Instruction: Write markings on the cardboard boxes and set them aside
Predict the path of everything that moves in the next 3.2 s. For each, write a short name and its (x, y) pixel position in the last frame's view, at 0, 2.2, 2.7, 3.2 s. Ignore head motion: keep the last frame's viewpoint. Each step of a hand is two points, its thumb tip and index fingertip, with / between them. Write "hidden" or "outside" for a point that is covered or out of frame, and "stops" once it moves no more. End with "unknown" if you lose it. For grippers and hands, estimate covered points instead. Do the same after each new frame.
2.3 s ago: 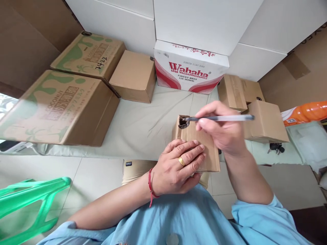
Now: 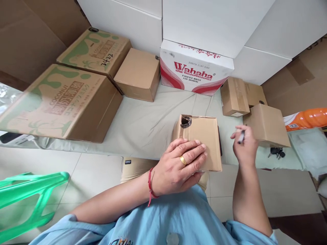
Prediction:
plain cardboard box with a torn corner hole: (198, 142) hidden (200, 100) (190, 103)
pen with black grip: (241, 137) (232, 140) stops
black smartphone: (220, 143) (211, 113) (215, 114) (220, 135)
right hand: (238, 132)/(234, 129) (198, 131)/(231, 116) (200, 131)/(233, 118) (212, 143)/(227, 138)

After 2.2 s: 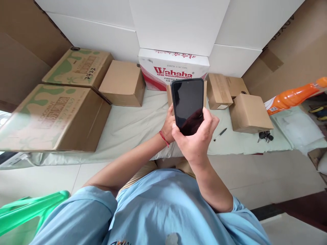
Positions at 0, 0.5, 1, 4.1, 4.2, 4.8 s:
plain cardboard box with a torn corner hole: hidden (182, 98) (172, 102) (110, 119) stops
taped cardboard box with a split edge: (250, 113) (250, 113) (250, 113) hidden (246, 111) (169, 130)
black smartphone: (189, 107) (193, 107) (209, 128) (202, 135) stops
right hand: (177, 124)/(201, 105) (180, 124)/(204, 107) (202, 136)/(215, 130) unknown

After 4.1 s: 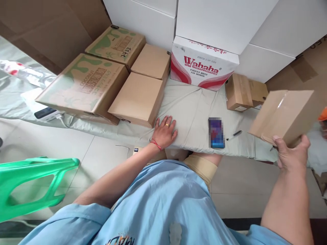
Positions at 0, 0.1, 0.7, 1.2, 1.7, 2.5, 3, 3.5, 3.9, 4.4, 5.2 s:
taped cardboard box with a split edge: hidden (271, 114) (192, 117) (193, 113) (194, 112) (202, 112) (200, 109) (201, 103) (216, 104) (217, 112) (211, 111)
black smartphone: (216, 133) (216, 133) (216, 133) (218, 134) (237, 133) (242, 132) stops
left hand: (176, 130)/(176, 122) (176, 130)/(176, 122) (160, 129)/(163, 120) (166, 132)/(168, 121) (168, 132)/(170, 121) (183, 140)/(190, 123) (173, 132)/(176, 127) (161, 117)/(165, 118) (160, 114)/(165, 120) (176, 127)/(177, 125) (179, 139)/(181, 120)

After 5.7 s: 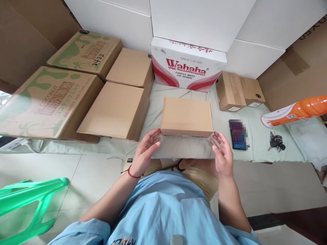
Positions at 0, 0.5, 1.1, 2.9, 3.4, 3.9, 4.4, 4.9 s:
taped cardboard box with a split edge: (186, 117) (179, 112) (193, 152) (187, 140) (189, 138) stops
pen with black grip: hidden hidden hidden (242, 134) (247, 135) (244, 135) (254, 139) hidden
left hand: (159, 141)/(159, 130) (155, 135)/(153, 125) (141, 153)/(148, 134) (169, 168)/(173, 155) (202, 168)/(206, 151) stops
right hand: (214, 146)/(219, 134) (193, 152)/(201, 136) (216, 156)/(232, 139) unknown

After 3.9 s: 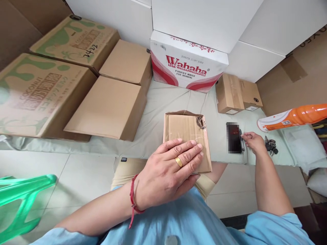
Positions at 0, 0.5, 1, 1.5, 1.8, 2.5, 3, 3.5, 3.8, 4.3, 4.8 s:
taped cardboard box with a split edge: (187, 142) (186, 142) (187, 143) (185, 143) (185, 142) (186, 143) (186, 144) (185, 141) (199, 95) (199, 91) (197, 95)
pen with black grip: (242, 140) (251, 146) hidden hidden (220, 129) (231, 130) (217, 139) (215, 137) stops
right hand: (240, 135)/(242, 136) (255, 134)/(254, 136) (259, 122)/(239, 123) (213, 116)/(209, 120) (210, 115)/(206, 119) (214, 122)/(210, 128) (221, 135)/(216, 131) (216, 149)/(200, 130) (204, 114)/(213, 89) (222, 116)/(219, 107) (225, 146)/(239, 143)

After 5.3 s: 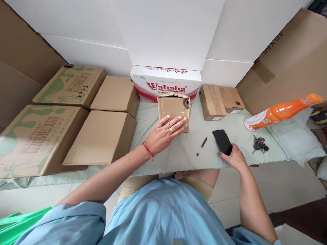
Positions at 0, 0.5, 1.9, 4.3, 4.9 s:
taped cardboard box with a split edge: (174, 113) (174, 113) (168, 111) hidden (56, 70)
black smartphone: (223, 142) (222, 146) (210, 130) (225, 147) (225, 147)
left hand: (172, 131)/(189, 125) (172, 132)/(189, 125) (172, 135)/(180, 125) unknown
right hand: (220, 153)/(229, 146) (216, 152)/(226, 145) (196, 140)/(221, 129) (200, 145)/(194, 133) (219, 137)/(235, 130)

